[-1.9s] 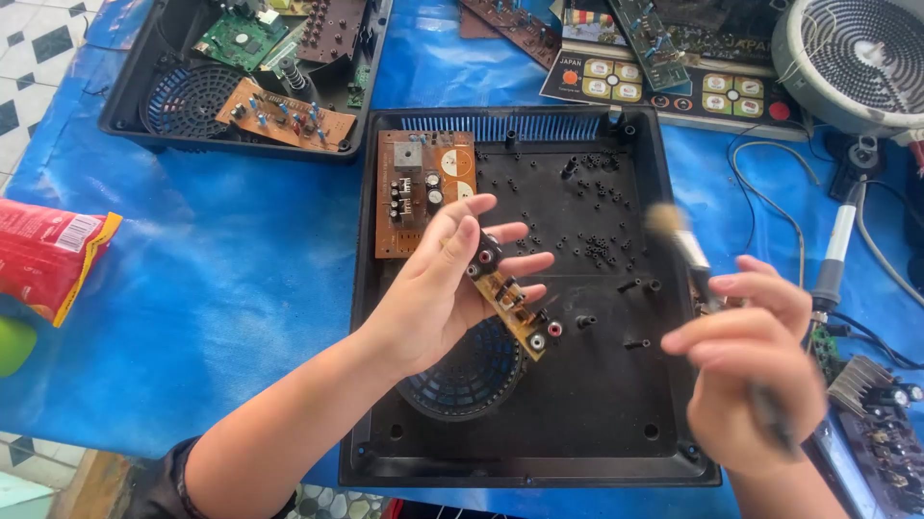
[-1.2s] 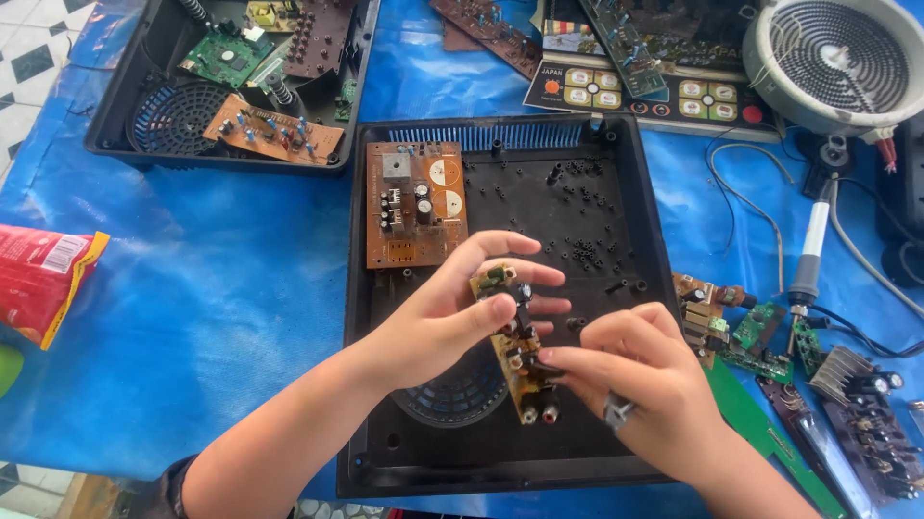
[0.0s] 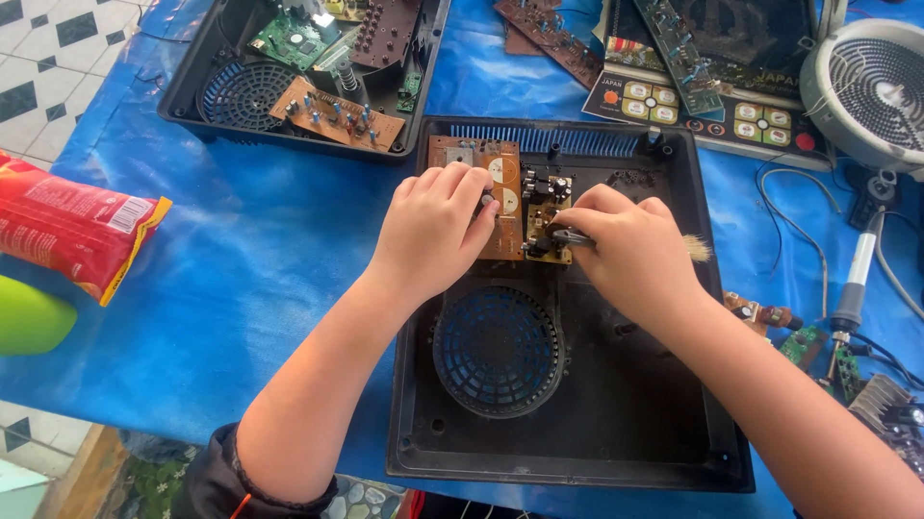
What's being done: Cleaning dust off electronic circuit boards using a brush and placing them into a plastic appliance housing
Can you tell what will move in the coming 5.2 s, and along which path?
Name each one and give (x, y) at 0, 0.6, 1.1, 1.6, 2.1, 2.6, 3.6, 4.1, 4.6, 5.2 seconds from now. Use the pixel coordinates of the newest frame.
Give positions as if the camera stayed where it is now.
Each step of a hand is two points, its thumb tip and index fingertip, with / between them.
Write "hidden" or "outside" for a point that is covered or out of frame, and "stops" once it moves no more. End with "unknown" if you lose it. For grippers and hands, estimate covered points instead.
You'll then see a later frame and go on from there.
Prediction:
paintbrush with black and silver handle: (624, 242) (616, 246) (616, 249) (614, 249) (612, 256) (613, 259) (711, 255) (784, 359) (807, 352) (804, 348)
brown circuit board with knob and green underside: (754, 317) (754, 317) (754, 317) (754, 317) (754, 317) (754, 317) (760, 327) (764, 331) (765, 331) (707, 262)
left hand: (491, 208)/(491, 188) (492, 207)/(491, 186) (490, 213)/(488, 192) (489, 214)/(487, 196) (492, 214)/(494, 189) (493, 214)/(500, 183) (501, 207)/(502, 181) (501, 208)/(503, 181) (502, 210)/(505, 181) (599, 233)/(603, 166)
right hand: (578, 249)/(564, 226) (567, 246)/(557, 223) (571, 247)/(551, 221) (568, 245)/(550, 222) (568, 255)/(548, 226) (570, 251)/(550, 222) (675, 249)/(673, 198) (751, 367)/(744, 319) (766, 367)/(767, 334) (736, 351)/(730, 274)

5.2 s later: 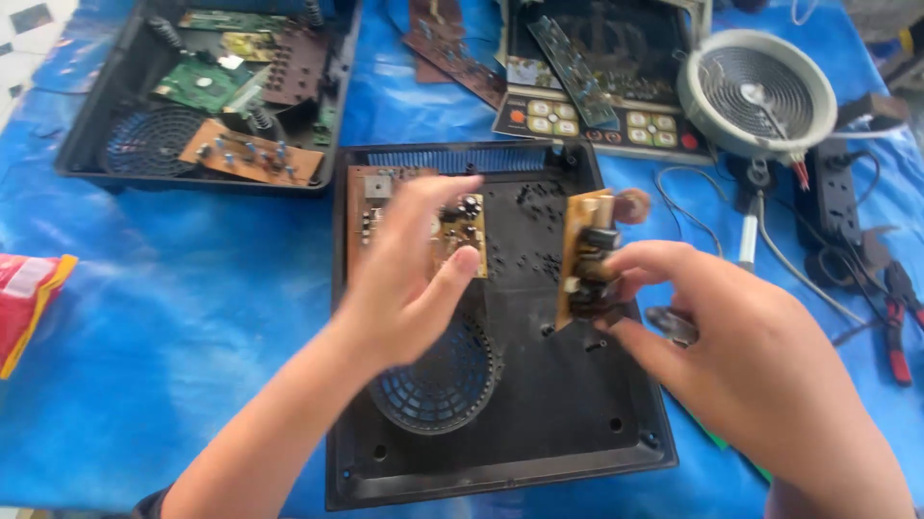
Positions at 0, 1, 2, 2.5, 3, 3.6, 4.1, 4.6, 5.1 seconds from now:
paintbrush with black and silver handle: (676, 326) (703, 267) (726, 287) (707, 273) (719, 316) (722, 320) (704, 313) (697, 285) (694, 272)
brown circuit board with knob and green underside: (592, 259) (535, 263) (537, 270) (535, 285) (522, 275) (484, 245) (494, 244) (494, 244) (498, 251)
left hand: (475, 246)/(484, 184) (514, 230)/(516, 189) (509, 235)/(523, 196) (507, 234)/(587, 214) (474, 235)/(567, 199) (434, 209)/(471, 163) (463, 237)/(461, 176) (432, 206)/(475, 149) (441, 208)/(512, 166)
right hand: (625, 337)/(610, 268) (797, 213)/(690, 266) (804, 285)/(721, 302) (820, 302)/(683, 300) outside/(718, 325) (770, 258)/(700, 347) (853, 300)/(709, 321) (808, 247)/(699, 280) (882, 247)/(775, 267)

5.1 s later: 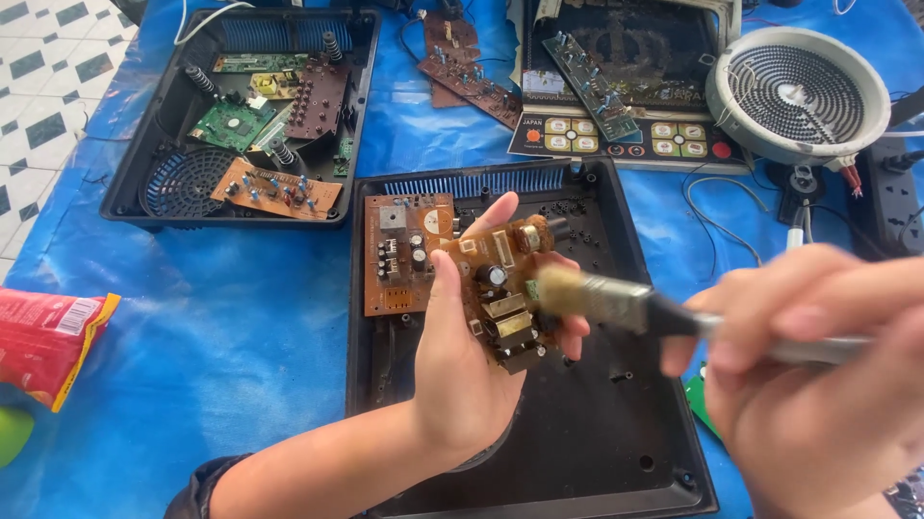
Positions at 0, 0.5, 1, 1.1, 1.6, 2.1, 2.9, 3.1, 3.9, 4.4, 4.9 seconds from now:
paintbrush with black and silver handle: (707, 326) (692, 321) (682, 348) (710, 354) (701, 334) (703, 325) (717, 390) (657, 393) (676, 397) (672, 336) (681, 358)
brown circuit board with knob and green underside: (501, 293) (492, 294) (519, 302) (525, 307) (542, 309) (540, 311) (502, 292) (500, 288) (499, 295) (539, 322) (526, 307)
left hand: (438, 254)/(513, 203) (422, 257)/(496, 206) (498, 281)/(518, 233) (497, 277)/(516, 237) (523, 283)/(545, 233) (502, 262)/(566, 219) (450, 247)/(500, 229) (450, 249)/(488, 232) (456, 282)/(484, 239) (486, 286)/(550, 255) (466, 272)/(541, 218)
right hand: outside/(803, 321) (923, 237)/(791, 283) (911, 324)/(792, 344) (859, 388)/(849, 418) outside/(799, 359) (812, 349)/(798, 392) (775, 411)/(687, 416) (730, 446)/(642, 435) (829, 401)/(797, 442) (884, 345)/(779, 381) (904, 398)/(773, 377)

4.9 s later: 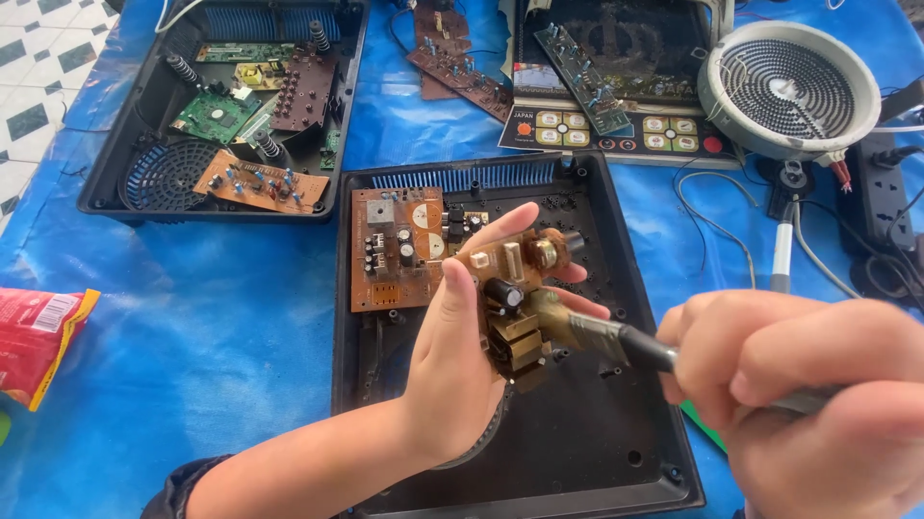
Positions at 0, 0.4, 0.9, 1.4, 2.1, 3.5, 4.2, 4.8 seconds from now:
paintbrush with black and silver handle: (671, 359) (671, 342) (682, 377) (705, 416) (635, 402) (580, 317) (628, 398) (634, 370)
brown circuit board with knob and green underside: (514, 304) (536, 336) (519, 315) (532, 316) (481, 296) (520, 222) (538, 338) (486, 365)
left hand: (453, 268)/(530, 213) (487, 290)/(573, 247) (456, 270)/(557, 238) (475, 263)/(568, 251) (427, 238)/(475, 238) (508, 306)/(475, 273) (557, 445)/(563, 286) (467, 287)/(506, 291)
right hand: (904, 405)/(764, 378) (737, 402)/(709, 439) (750, 418)/(717, 435) (907, 385)/(824, 452) (783, 454)/(685, 460) (555, 246)/(520, 259) (580, 349)/(544, 337) (750, 411)/(678, 408)

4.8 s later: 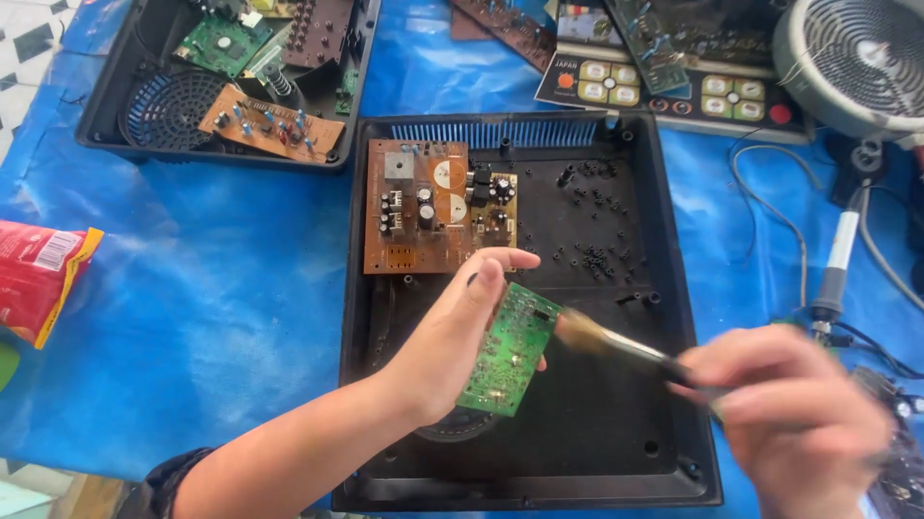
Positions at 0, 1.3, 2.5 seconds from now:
paintbrush with black and silver handle: (679, 373) (594, 463) (606, 474)
brown circuit board with knob and green underside: (508, 349) (490, 334) (511, 347)
left hand: (496, 263)/(535, 268) (461, 279)/(499, 270) (482, 295)/(507, 309)
right hand: (825, 443)/(724, 418) (642, 515)/(627, 516) (650, 512)/outside

